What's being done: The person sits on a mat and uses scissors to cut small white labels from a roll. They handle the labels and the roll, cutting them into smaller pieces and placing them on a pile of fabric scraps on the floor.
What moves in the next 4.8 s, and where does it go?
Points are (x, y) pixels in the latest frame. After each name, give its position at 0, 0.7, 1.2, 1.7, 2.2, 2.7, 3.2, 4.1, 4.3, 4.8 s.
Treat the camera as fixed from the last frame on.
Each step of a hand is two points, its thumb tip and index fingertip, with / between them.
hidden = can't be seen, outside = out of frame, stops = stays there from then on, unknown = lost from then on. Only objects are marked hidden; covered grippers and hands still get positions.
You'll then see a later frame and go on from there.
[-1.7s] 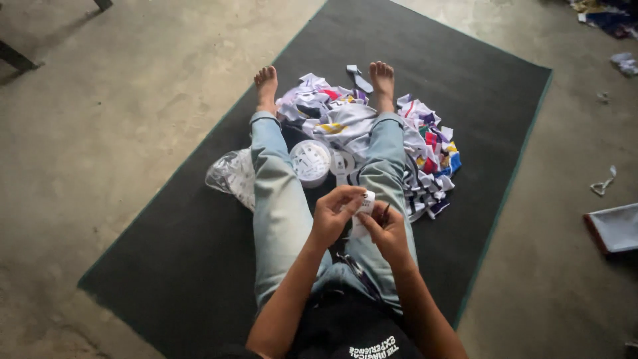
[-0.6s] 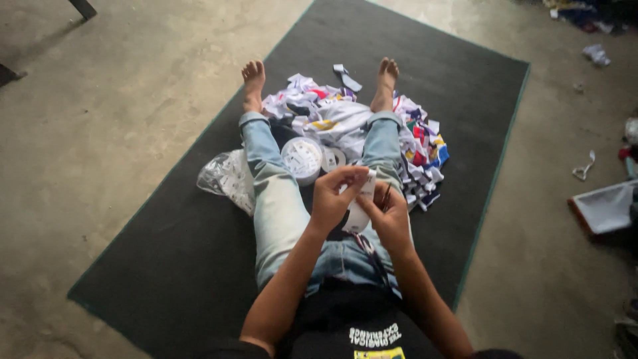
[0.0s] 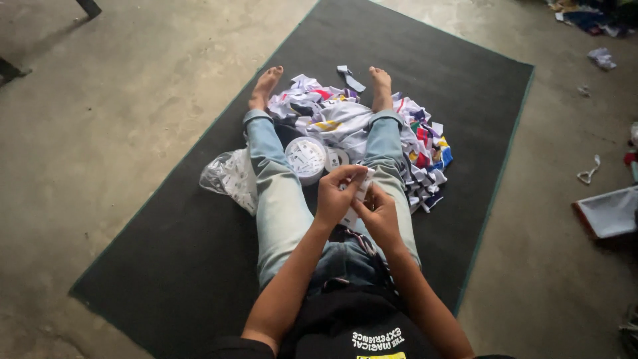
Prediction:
small black scissors: (371, 201) (373, 207) (378, 206) (373, 206) (388, 135) (392, 128) (378, 138) (380, 131) (381, 133) (374, 140)
white printed label strip: (361, 194) (354, 198) (357, 203) (351, 207) (348, 155) (361, 166) (351, 161) (339, 159) (339, 159) (345, 158)
left hand: (368, 173)/(367, 167) (355, 175)/(357, 167) (357, 188)/(358, 182) (349, 187)/(351, 181) (354, 130)/(357, 114) (353, 127)/(350, 106) (362, 136)/(363, 119) (346, 142)/(351, 119) (347, 143)/(352, 118) (354, 150)/(356, 118)
right hand: (346, 195)/(360, 202) (351, 201)/(355, 196) (357, 204)/(360, 200) (348, 208)/(350, 205) (363, 143)/(368, 140) (362, 134)/(365, 130) (351, 148)/(356, 146) (378, 143)/(372, 133) (377, 139)/(375, 129) (364, 146)/(373, 149)

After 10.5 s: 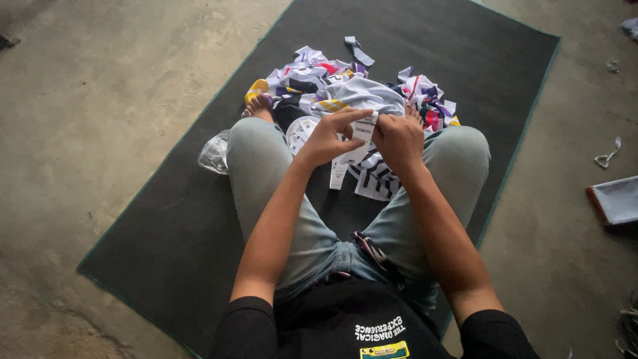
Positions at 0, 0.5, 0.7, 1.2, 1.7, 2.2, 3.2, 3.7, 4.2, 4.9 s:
small black scissors: (377, 126) (394, 114) (394, 110) (404, 109) (440, 115) (458, 150) (452, 137) (451, 137) (448, 147) (417, 111)
white printed label strip: (355, 150) (352, 146) (356, 153) (353, 157) (379, 152) (376, 163) (382, 144) (385, 143) (384, 148) (371, 151)
small white label piece: hidden hidden hidden hidden (347, 177) (322, 163) (313, 141) (316, 143) (317, 142) hidden
left hand: (362, 144)/(370, 108) (362, 138)/(366, 99) (368, 145)/(373, 109) (370, 144)/(381, 115) (350, 172)/(345, 162) (309, 154)/(306, 158) (322, 154)/(318, 147) (330, 156)/(322, 150) (329, 148)/(323, 149) (361, 44)/(357, 51)
right hand: (377, 122)/(379, 128) (378, 115)/(385, 128) (377, 116)/(379, 104) (380, 120)/(385, 113) (414, 121)/(415, 117) (428, 154)/(430, 149) (426, 142)/(424, 137) (424, 144)/(422, 139) (421, 146)/(422, 141) (390, 118)/(396, 112)

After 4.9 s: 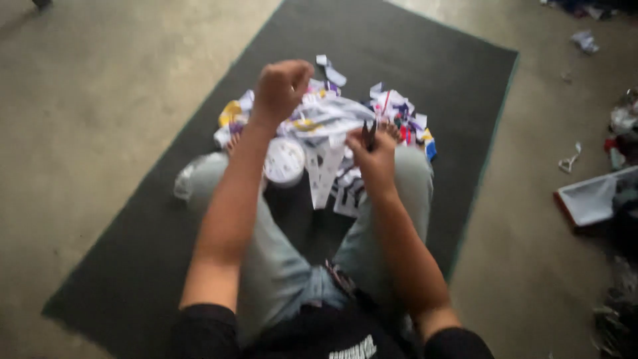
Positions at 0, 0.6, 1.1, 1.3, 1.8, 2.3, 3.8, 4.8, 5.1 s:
small black scissors: (369, 135) (382, 124) (365, 126) (329, 127) (338, 139) (357, 151) (354, 141) (350, 145) (349, 145)
white printed label strip: (327, 175) (335, 159) (325, 149) (305, 151) (306, 144) (322, 145) (318, 158) (327, 164) (326, 164)
left hand: (312, 72)/(308, 78) (346, 110)/(345, 101) (329, 112)/(330, 98) (294, 115)/(297, 101) (292, 109)/(290, 95) (327, 122)/(324, 102) (326, 147)/(331, 120) (334, 155)/(342, 129) (334, 156)/(342, 129)
right hand: (343, 142)/(349, 136) (358, 127)/(364, 118) (340, 129)/(345, 122) (307, 136)/(310, 127) (323, 145)/(322, 139) (336, 154)/(337, 147) (345, 143)/(355, 148) (349, 146)/(353, 149) (349, 146)/(352, 150)

